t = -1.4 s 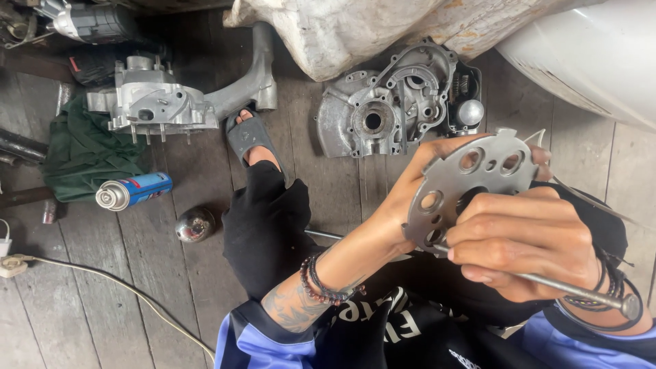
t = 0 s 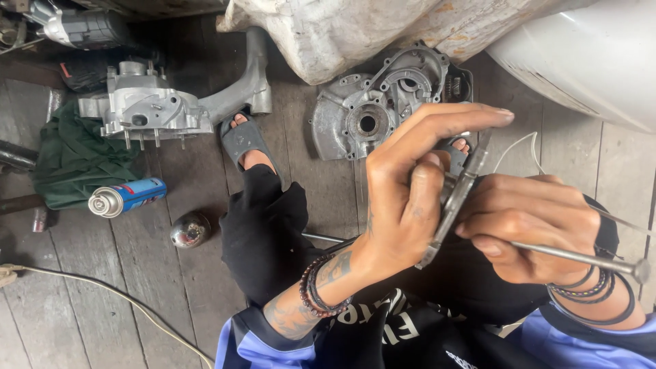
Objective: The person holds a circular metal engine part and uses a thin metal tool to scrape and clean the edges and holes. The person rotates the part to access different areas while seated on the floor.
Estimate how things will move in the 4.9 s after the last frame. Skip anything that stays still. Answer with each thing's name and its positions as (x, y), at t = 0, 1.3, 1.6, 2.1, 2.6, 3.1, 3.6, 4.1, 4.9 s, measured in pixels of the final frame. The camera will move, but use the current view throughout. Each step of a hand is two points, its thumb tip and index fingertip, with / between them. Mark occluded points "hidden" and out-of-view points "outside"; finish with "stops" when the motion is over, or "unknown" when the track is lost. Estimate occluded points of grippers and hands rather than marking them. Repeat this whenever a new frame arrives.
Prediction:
round metal clutch plate with holes: (455, 199) (428, 177) (430, 174) (430, 171) (419, 175) (420, 176) (394, 169) (391, 177) (418, 179)
long steel nail: (548, 250) (485, 297) (506, 283) (553, 261) (514, 277) (515, 209) (473, 282) (467, 306) (543, 258)
left hand: (428, 147)/(497, 121) (443, 141)/(471, 110) (439, 134)/(471, 112) (412, 117)/(477, 110) (392, 133)/(457, 99) (400, 131)/(452, 100) (418, 137)/(420, 87) (368, 161)/(424, 94) (420, 132)/(467, 101)
right hand: (480, 235)/(458, 227) (437, 269)/(443, 248) (446, 263)/(435, 240) (507, 254)/(470, 233) (476, 249)/(439, 217) (484, 213)/(432, 215) (458, 276)/(448, 247) (442, 298)/(445, 262) (512, 258)/(479, 232)

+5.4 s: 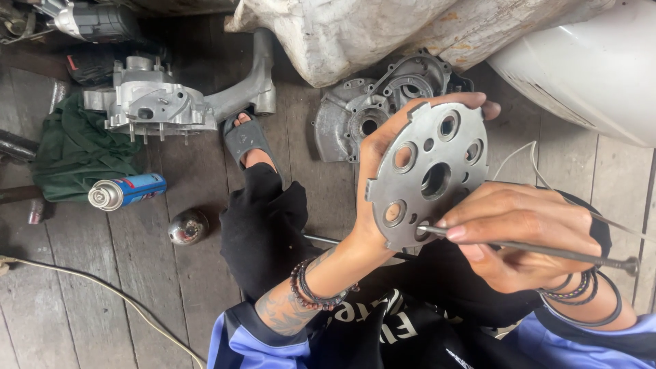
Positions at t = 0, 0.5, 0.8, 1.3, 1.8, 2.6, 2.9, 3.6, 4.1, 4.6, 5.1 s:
round metal clutch plate with holes: (429, 176) (430, 179) (436, 179) (439, 177) (438, 178) (441, 178) (441, 178) (440, 178) (450, 192) (433, 179) (431, 176)
long steel nail: (526, 247) (533, 236) (522, 242) (519, 248) (517, 249) (523, 250) (531, 250) (525, 267) (530, 234) (496, 287) (484, 285)
left hand: (418, 138)/(475, 102) (418, 141)/(481, 111) (425, 141)/(481, 120) (433, 138)/(487, 121) (442, 119)/(492, 126) (454, 138)/(487, 133) (445, 131)/(490, 126) (413, 135)/(473, 104) (415, 144)/(479, 115) (408, 131)/(471, 106) (421, 139)/(483, 116)
right hand: (454, 225)/(457, 229) (470, 237)/(463, 237) (459, 238)/(449, 239) (454, 241)/(445, 243) (454, 246)/(439, 245) (455, 243)/(440, 243) (464, 244)/(451, 238) (465, 226)/(449, 222) (461, 228)/(450, 234) (453, 258)/(449, 236) (444, 244)/(436, 244)

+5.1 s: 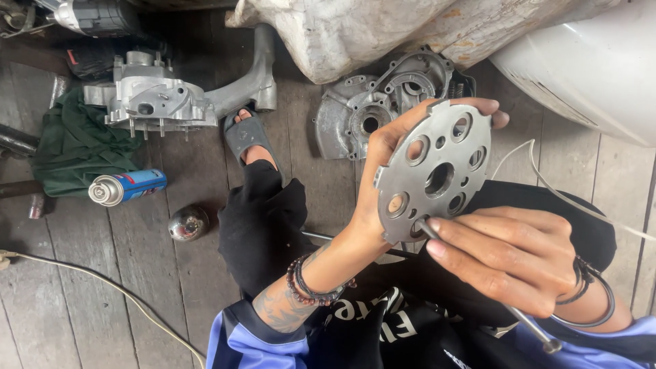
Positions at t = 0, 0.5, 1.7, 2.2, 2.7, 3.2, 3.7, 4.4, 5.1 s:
round metal clutch plate with holes: (434, 174) (433, 171) (429, 173) (434, 176) (429, 177) (450, 186) (464, 193) (456, 189) (456, 184)
long steel nail: (486, 284) (487, 286) (522, 256) (515, 251) (524, 227) (545, 260) (555, 282) (541, 305) (548, 241)
left hand: (425, 136)/(488, 114) (438, 131)/(481, 105) (409, 127)/(471, 99) (404, 126)/(467, 94) (426, 139)/(469, 98) (427, 141)/(494, 117) (422, 152)/(492, 114) (429, 150)/(495, 116) (424, 146)/(488, 114)
right hand: (446, 243)/(437, 242) (444, 247)/(436, 239) (462, 245)/(439, 238) (449, 211)/(439, 209) (466, 227)/(440, 232) (491, 247)/(464, 237) (480, 253)/(462, 243) (471, 276)/(462, 251) (483, 246)/(448, 244)

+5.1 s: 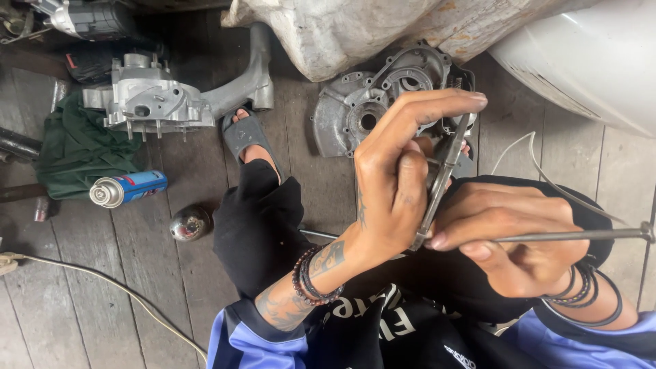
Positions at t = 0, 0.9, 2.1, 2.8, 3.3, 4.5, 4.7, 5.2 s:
round metal clutch plate with holes: (443, 180) (460, 179) (438, 173) (443, 173) (443, 172) (431, 170) (443, 171) (451, 175)
long steel nail: (536, 237) (556, 299) (547, 251) (548, 259) (547, 266) (543, 247) (555, 245) (541, 265)
left hand: (411, 142)/(473, 109) (467, 205)/(492, 114) (443, 189)/(473, 99) (453, 187)/(476, 100) (454, 194)/(471, 96) (437, 189)/(457, 87) (451, 192)/(470, 97) (449, 191)/(491, 115)
right hand: (470, 243)/(438, 241) (477, 251)/(470, 234) (478, 233)/(456, 225) (485, 238)/(460, 232) (480, 230)/(454, 217) (489, 244)/(454, 240) (493, 233)/(465, 232) (481, 244)/(455, 234)

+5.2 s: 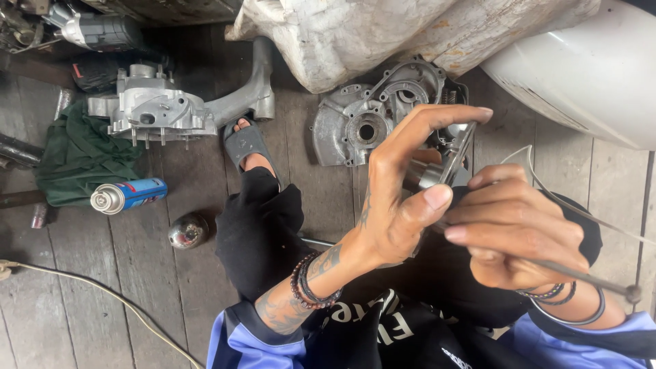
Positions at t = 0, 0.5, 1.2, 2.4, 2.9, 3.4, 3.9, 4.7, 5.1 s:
round metal clutch plate with holes: (447, 173) (451, 172) (454, 177) (439, 166) (442, 168) (445, 181) (439, 180) (427, 187) (449, 188)
long steel nail: (532, 260) (530, 261) (537, 250) (530, 232) (534, 223) (532, 263) (536, 265) (544, 232) (544, 262)
left hand: (445, 185)/(482, 120) (446, 176)/(489, 125) (445, 176)/(491, 125) (440, 177)/(466, 101) (445, 180)/(467, 105) (441, 156)/(481, 118) (429, 151)/(478, 120) (393, 157)/(478, 126) (448, 188)/(493, 128)
right hand: (476, 241)/(451, 233) (478, 234)/(450, 232) (481, 230)/(453, 221) (467, 225)/(443, 219) (469, 221)/(447, 213) (483, 245)/(459, 210) (490, 239)/(465, 217) (496, 208)/(480, 191) (490, 255)/(452, 237)

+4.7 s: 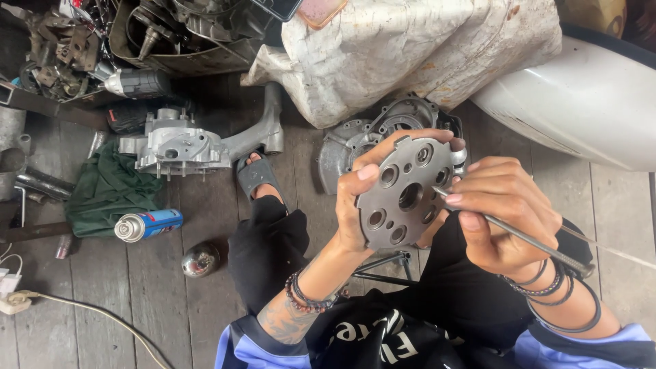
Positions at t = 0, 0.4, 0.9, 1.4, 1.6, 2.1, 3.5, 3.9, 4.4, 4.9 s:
round metal clutch plate with holes: (407, 193) (424, 193) (432, 186) (428, 180) (425, 177) (427, 184) (421, 179) (426, 188) (428, 185) (421, 182)
long steel nail: (510, 230) (512, 255) (504, 262) (498, 251) (499, 231) (498, 241) (485, 231) (477, 248) stops
left hand: (376, 169)/(446, 143) (417, 188)/(459, 145) (431, 192)/(461, 147) (424, 184)/(449, 138) (423, 176)/(444, 131) (419, 170)/(446, 135) (408, 161)/(435, 125) (416, 178)/(454, 142) (417, 173)/(454, 141) (412, 165)/(444, 131)
right hand: (468, 210)/(456, 199) (466, 251)/(436, 240) (451, 248)/(431, 230) (449, 239)/(428, 228) (449, 227)/(428, 228) (453, 232)/(433, 222) (444, 220)/(423, 213) (430, 235)/(412, 231) (442, 228)/(421, 221) (438, 232)/(417, 225)

